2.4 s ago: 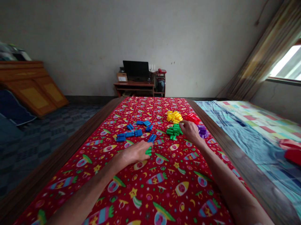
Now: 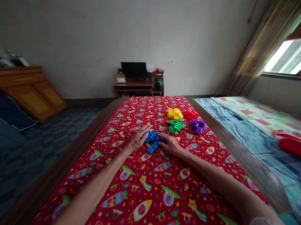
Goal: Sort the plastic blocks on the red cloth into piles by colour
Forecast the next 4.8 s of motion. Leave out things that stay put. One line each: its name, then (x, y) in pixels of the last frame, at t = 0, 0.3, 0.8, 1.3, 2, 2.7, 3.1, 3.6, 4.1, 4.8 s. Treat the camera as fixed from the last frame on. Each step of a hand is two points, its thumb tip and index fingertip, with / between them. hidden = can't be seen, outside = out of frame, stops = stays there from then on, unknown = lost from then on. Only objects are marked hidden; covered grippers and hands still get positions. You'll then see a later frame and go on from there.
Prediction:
blue plastic block: hidden hidden hidden hidden (164, 143) (181, 139) (190, 138) (191, 139) hidden hidden
blue plastic block: hidden hidden hidden hidden hidden (158, 146) (158, 146) (162, 148) (190, 138) (192, 140)
bunch of blue plastic blocks: (152, 140) (154, 139) (152, 137) (152, 134) (146, 136) (146, 136) (146, 136) (146, 136) (147, 135) (142, 138)
left hand: (148, 134)/(151, 128) (158, 149)/(162, 140) (148, 134)/(150, 128) (149, 136)/(151, 130) (163, 146)/(161, 144) (163, 148)/(159, 145) (163, 147)/(161, 141) (163, 151)/(165, 136) (149, 137)/(147, 131) (157, 141)/(155, 141)
right hand: (158, 143)/(156, 136) (164, 139)/(163, 137) (185, 139)/(182, 135) unknown

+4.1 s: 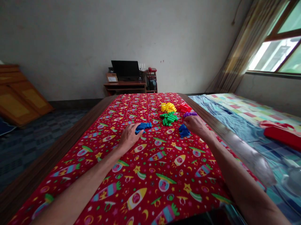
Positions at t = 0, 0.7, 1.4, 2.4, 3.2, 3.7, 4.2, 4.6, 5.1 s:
blue plastic block: hidden (150, 135) (181, 132) (179, 131) (179, 131) (179, 131) hidden hidden hidden
blue plastic block: hidden hidden hidden (134, 131) (182, 118) (193, 130) (196, 134) hidden hidden
blue plastic block: hidden hidden hidden hidden hidden (141, 127) (156, 132) (180, 118) hidden
bunch of blue plastic blocks: (140, 128) (185, 133) stops
left hand: (142, 130)/(140, 125) (150, 133)/(149, 133) (149, 137)/(149, 131) (137, 133)/(137, 129) (142, 128)/(145, 124) (143, 131)/(142, 126) (160, 136)/(157, 126) (149, 130)/(148, 122) (144, 125)/(141, 120)
right hand: (185, 123)/(184, 126) (157, 141)/(153, 130) (177, 124)/(178, 125) (182, 124)/(181, 125) (178, 122)/(181, 123) (189, 125)/(196, 131) (165, 129)/(164, 131) (181, 123)/(178, 117) (190, 123)/(189, 127)

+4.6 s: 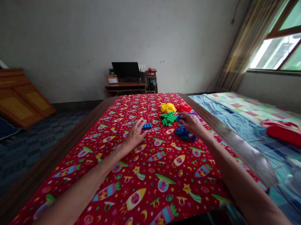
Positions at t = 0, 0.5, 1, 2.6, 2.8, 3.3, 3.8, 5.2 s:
left hand: (148, 131)/(148, 123) (143, 126)/(140, 121) (156, 132)/(156, 126) (170, 137)/(171, 133) (176, 140)/(174, 129) (190, 144)/(184, 125) (187, 141)/(184, 125) (87, 128)/(85, 126)
right hand: (181, 122)/(177, 117) (190, 122)/(189, 127) (170, 128)/(170, 130) (195, 128)/(196, 132) (195, 123)/(197, 131) (189, 131)/(185, 126) (183, 132)/(180, 127) (210, 108)/(204, 110)

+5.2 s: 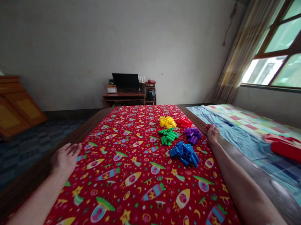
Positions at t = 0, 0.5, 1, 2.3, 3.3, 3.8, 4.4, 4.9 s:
bunch of blue plastic blocks: (184, 154) (184, 154) (184, 154) (182, 157) (187, 158) (178, 160) (169, 157) (132, 169)
bunch of green plastic blocks: (168, 136) (168, 136) (168, 136) (161, 145) (163, 147) (155, 147) (156, 148) (131, 139)
bunch of yellow plastic blocks: (167, 122) (167, 122) (167, 122) (130, 143) (131, 147) (131, 144) (130, 145) (109, 149)
bunch of red plastic blocks: (184, 122) (184, 122) (184, 122) (139, 136) (142, 138) (139, 139) (138, 135) (112, 135)
bunch of purple plastic blocks: (192, 134) (192, 134) (192, 134) (164, 138) (168, 135) (152, 136) (158, 138) (125, 134)
left hand: (72, 148)/(69, 145) (66, 150)/(61, 147) unknown
right hand: (212, 124)/(205, 126) (214, 124)/(206, 126) (204, 113)/(193, 116) (132, 117)/(131, 124) (168, 119)/(165, 125) (137, 116)/(133, 119) (170, 141)/(169, 137) (135, 127)/(133, 124)

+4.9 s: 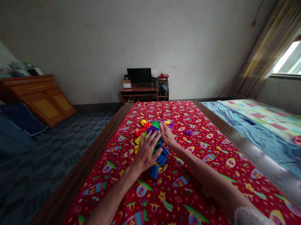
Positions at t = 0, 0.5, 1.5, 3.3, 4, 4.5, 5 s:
bunch of blue plastic blocks: (160, 159) (159, 138) (152, 146) (143, 140) (151, 150) (170, 142) (165, 150)
bunch of green plastic blocks: (155, 134) (147, 134) (139, 144) (142, 138) (142, 149) (165, 140) (161, 146)
bunch of yellow plastic blocks: (140, 142) (135, 145) (135, 139) (133, 144) (133, 148) (143, 132) (150, 132)
bunch of red plastic blocks: (141, 130) (141, 129) (135, 130) hidden (150, 129) (148, 127) (148, 126)
bunch of purple plastic blocks: (152, 130) (159, 129) (154, 138) (149, 145) (160, 136) (174, 135) (174, 133)
left hand: (161, 149)/(162, 136) (157, 151)/(161, 142) (141, 158)/(136, 141) unknown
right hand: (160, 124)/(156, 121) (170, 122)/(168, 121) (138, 125)/(137, 129) (150, 122)/(150, 122) (175, 121)/(174, 128) (180, 118)/(175, 123) (185, 115)/(178, 120)

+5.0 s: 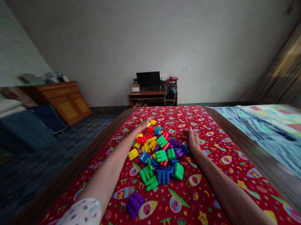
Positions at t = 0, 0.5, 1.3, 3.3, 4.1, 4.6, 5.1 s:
bunch of blue plastic blocks: (162, 172) (169, 176) (176, 179) (169, 198) stops
bunch of green plastic blocks: (158, 166) (159, 171) (165, 183) (160, 174) stops
bunch of yellow plastic blocks: (147, 144) (166, 155) (173, 152) (176, 158) (177, 163) stops
bunch of red plastic blocks: (146, 136) (151, 140) (175, 164) (170, 183) stops
bunch of purple plastic blocks: (176, 149) (175, 152) (172, 157) (186, 180) stops
left hand: (158, 119)/(158, 116) (176, 147)/(185, 143) (168, 132)/(176, 131) (163, 148)/(159, 142) (171, 156)/(171, 149) (154, 141)/(158, 136) (148, 143)/(151, 145)
right hand: (191, 127)/(182, 132) (189, 127)/(180, 129) (186, 127)/(176, 131) (169, 139)/(170, 144) (175, 142)/(177, 146) (180, 151)/(178, 149) (194, 142)/(188, 139)

